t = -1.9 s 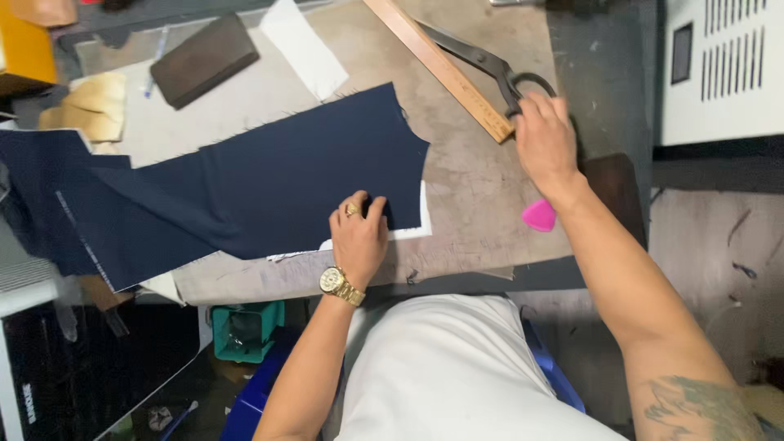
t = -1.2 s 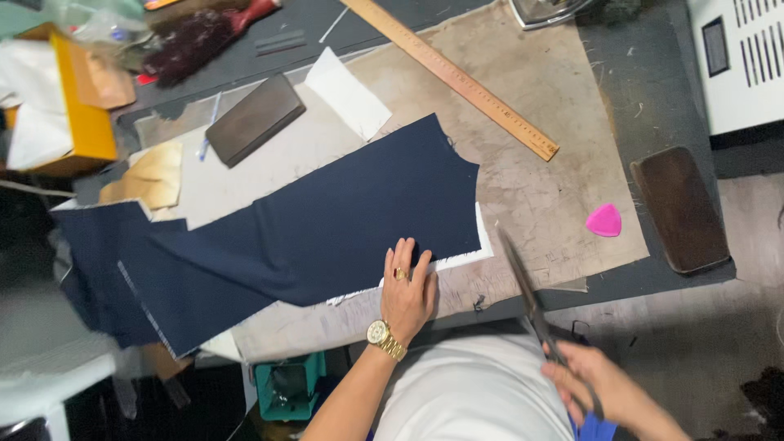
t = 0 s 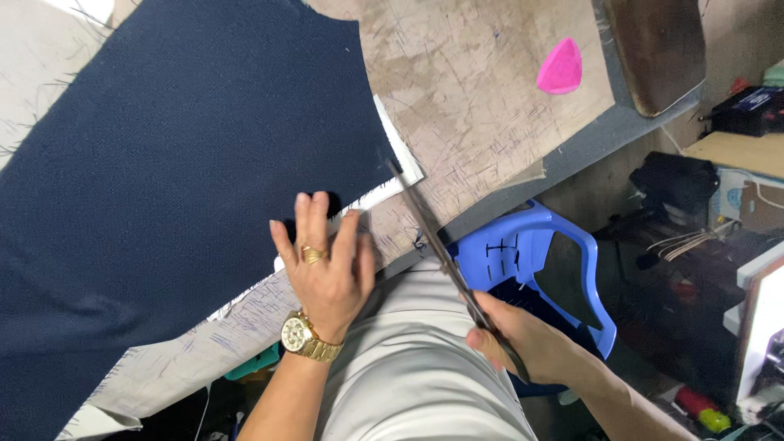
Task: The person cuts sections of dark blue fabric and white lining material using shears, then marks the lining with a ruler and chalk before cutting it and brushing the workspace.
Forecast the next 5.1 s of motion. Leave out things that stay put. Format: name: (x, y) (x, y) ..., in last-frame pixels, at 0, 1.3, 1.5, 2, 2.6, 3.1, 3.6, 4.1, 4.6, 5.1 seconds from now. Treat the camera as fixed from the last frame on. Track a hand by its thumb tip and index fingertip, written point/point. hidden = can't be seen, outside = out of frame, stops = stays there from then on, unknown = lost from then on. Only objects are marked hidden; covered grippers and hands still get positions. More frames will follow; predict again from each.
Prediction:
large black tailor's shears: (450, 267) (446, 250) (446, 250) (431, 235) (424, 231) (422, 231) (419, 226) (458, 230) (524, 154) (556, 94)
short white lining strip: hidden hidden hidden hidden hidden hidden (401, 149) (424, 131) (425, 206) hidden
left hand: (361, 232)/(357, 214) (384, 189)/(392, 179) (387, 188)/(392, 179) (391, 188)/(394, 182) (385, 188)/(388, 184) (383, 189)/(386, 184) (384, 187)/(388, 184) (401, 196)/(392, 177) (426, 234)/(424, 231) (424, 243)/(417, 228)
right hand: (467, 336)/(456, 319) (450, 313)/(450, 303) (450, 311)/(450, 303) (435, 291)/(441, 277) (419, 291)/(428, 275) (415, 296)/(422, 280) (409, 288)/(415, 276) (467, 294)/(445, 288) (585, 207)/(562, 201) (651, 102)/(663, 85)

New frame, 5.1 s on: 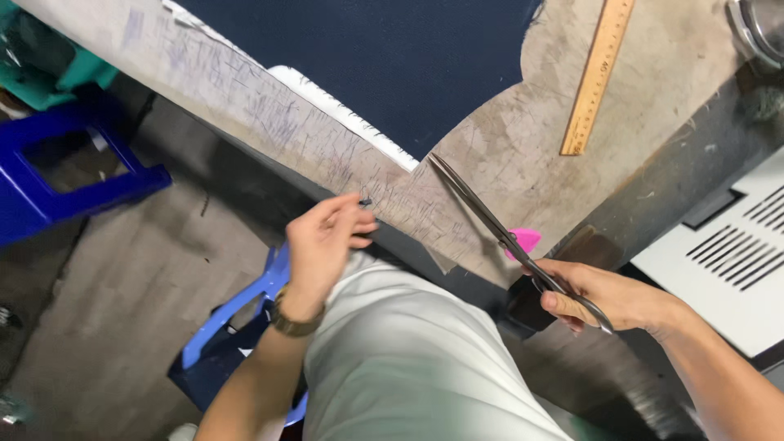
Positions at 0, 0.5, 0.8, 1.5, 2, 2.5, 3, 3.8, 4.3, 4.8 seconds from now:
large black tailor's shears: (512, 245) (490, 206) (482, 206) (472, 204) (473, 204) (455, 188) (456, 187) (438, 170) (422, 158) (414, 149)
white lining piece: (337, 113) (340, 98) (338, 96) (339, 99) (340, 100) (336, 100) (335, 101) (318, 91) (309, 88) (302, 83)
left hand: (355, 208)/(360, 197) (405, 156)/(409, 165) (405, 156)/(404, 165) (402, 157)/(405, 166) stops
right hand: (539, 301)/(542, 304) (523, 263)/(511, 249) (515, 260)/(505, 244) (502, 261)/(502, 248) (498, 257)/(511, 249) (490, 246)/(497, 239) (486, 247)/(498, 241) (470, 226)/(480, 224) (455, 209)/(470, 214) (444, 198)/(459, 205)

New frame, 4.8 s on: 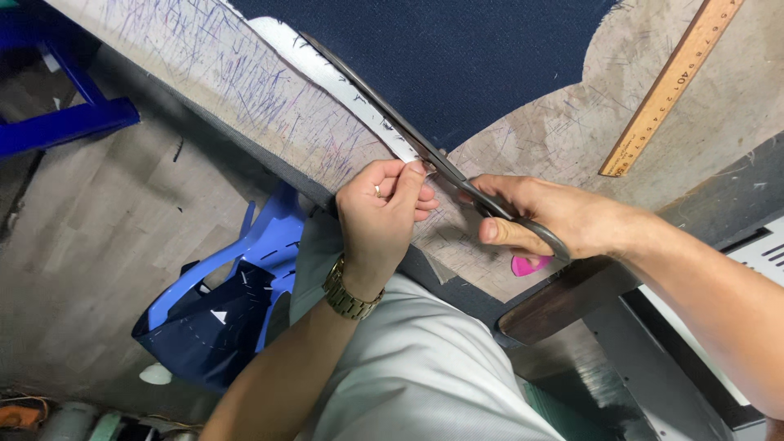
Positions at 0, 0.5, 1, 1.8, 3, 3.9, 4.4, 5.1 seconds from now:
large black tailor's shears: (437, 159) (438, 158) (435, 153) (320, 245) (66, 84) (58, 67) (52, 40) outside
white lining piece: (306, 59) (310, 54) (306, 49) outside stops
left hand: (418, 167)/(423, 176) (418, 165)/(424, 174) (420, 165)/(425, 174) outside outside outside outside outside
right hand: (469, 232)/(480, 231) (470, 238)/(480, 234) (471, 231)/(490, 229) (304, 316)/(325, 334) outside outside outside outside

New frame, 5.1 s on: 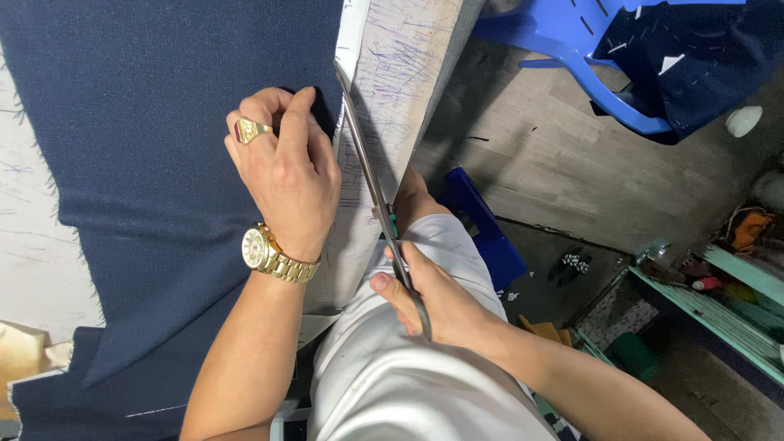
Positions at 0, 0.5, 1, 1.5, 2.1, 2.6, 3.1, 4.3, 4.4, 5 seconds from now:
large black tailor's shears: (382, 208) (357, 215) (349, 212) (331, 218) (611, 175) outside outside outside stops
long white lining strip: (352, 34) (352, 34) (352, 34) (352, 34) (352, 34) outside hidden hidden hidden hidden
left hand: (302, 121)/(312, 95) (287, 133)/(313, 89) (284, 135)/(310, 88) (283, 133)/(311, 91) (296, 136)/(310, 107) (394, 2)/outside (589, 6)/(589, 5) (341, 132)/(354, 120) stops
right hand: (374, 277)/(381, 265) (332, 277)/(348, 276) (319, 273)/(337, 271) (293, 275)/(315, 285) (607, 177)/(552, 194) (604, 33)/(615, 22) outside outside outside outside

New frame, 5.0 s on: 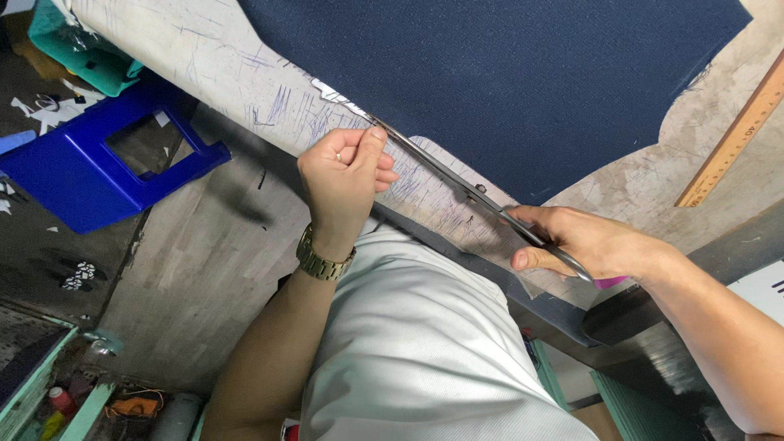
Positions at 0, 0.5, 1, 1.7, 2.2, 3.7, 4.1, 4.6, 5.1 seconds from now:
large black tailor's shears: (477, 195) (473, 198) (469, 188) (444, 161) (440, 154) (636, 222) (702, 283) (667, 338) (667, 338)
wooden ruler: (737, 132) (737, 132) (737, 132) (737, 132) (737, 132) (737, 132) (737, 132) outside outside
thin white lining scrap: (343, 102) (341, 102) (338, 98) (335, 95) (337, 92) (365, 185) (401, 219) (436, 253) (436, 253)
left hand: (379, 129)/(384, 147) (380, 130)/(384, 147) (348, 120)/(361, 129) (354, 106)/(366, 117) (356, 104)/(365, 118) (350, 185)/(346, 157) (349, 216)/(347, 208) (367, 188)/(364, 177) (488, 195)/(497, 195)
right hand: (510, 259)/(514, 254) (506, 261)/(520, 257) (515, 254)/(508, 247) (495, 232)/(499, 225) (484, 238)/(504, 221) (543, 267)/(545, 253) (558, 250)/(583, 251) (684, 191)/(712, 190) (658, 139)/(686, 138)

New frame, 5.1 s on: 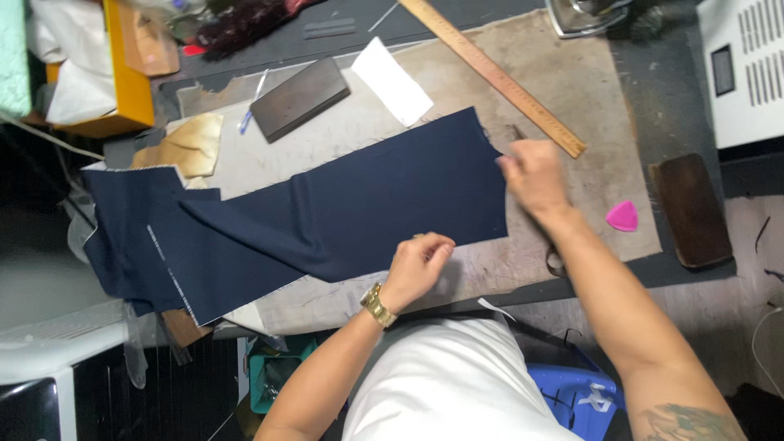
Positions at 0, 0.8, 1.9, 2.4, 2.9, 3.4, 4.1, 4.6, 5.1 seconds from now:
large black tailor's shears: (549, 245) (549, 245) (549, 245) (549, 245) (549, 245) (549, 245) (646, 223) hidden hidden
dark blue fabric piece: (300, 227) (283, 230) (266, 229) (198, 236) stops
wooden ruler: (488, 71) (516, 103) (520, 128) (505, 89) (412, 154) (503, 182) (448, 163) (439, 184) (452, 218)
pink tailor's chalk: (622, 217) hidden hidden hidden (619, 214) (615, 212) (550, 208) (495, 346) (443, 333)
left hand: (449, 247)/(454, 243) (399, 225)/(393, 240) (326, 227)/(318, 245) (245, 249)/(236, 235) (435, 194)/(434, 188) (499, 215)/(497, 217) (446, 208)/(444, 203) (417, 215)/(411, 206) (413, 230)/(421, 220)
right hand: (503, 158)/(509, 147) (532, 139)/(552, 116) (519, 134)/(543, 127) (533, 125)/(538, 137) (612, 214)/(618, 212) (615, 225)/(635, 207) (556, 210)/(565, 201) (492, 335)/(492, 339) (445, 324)/(441, 323)

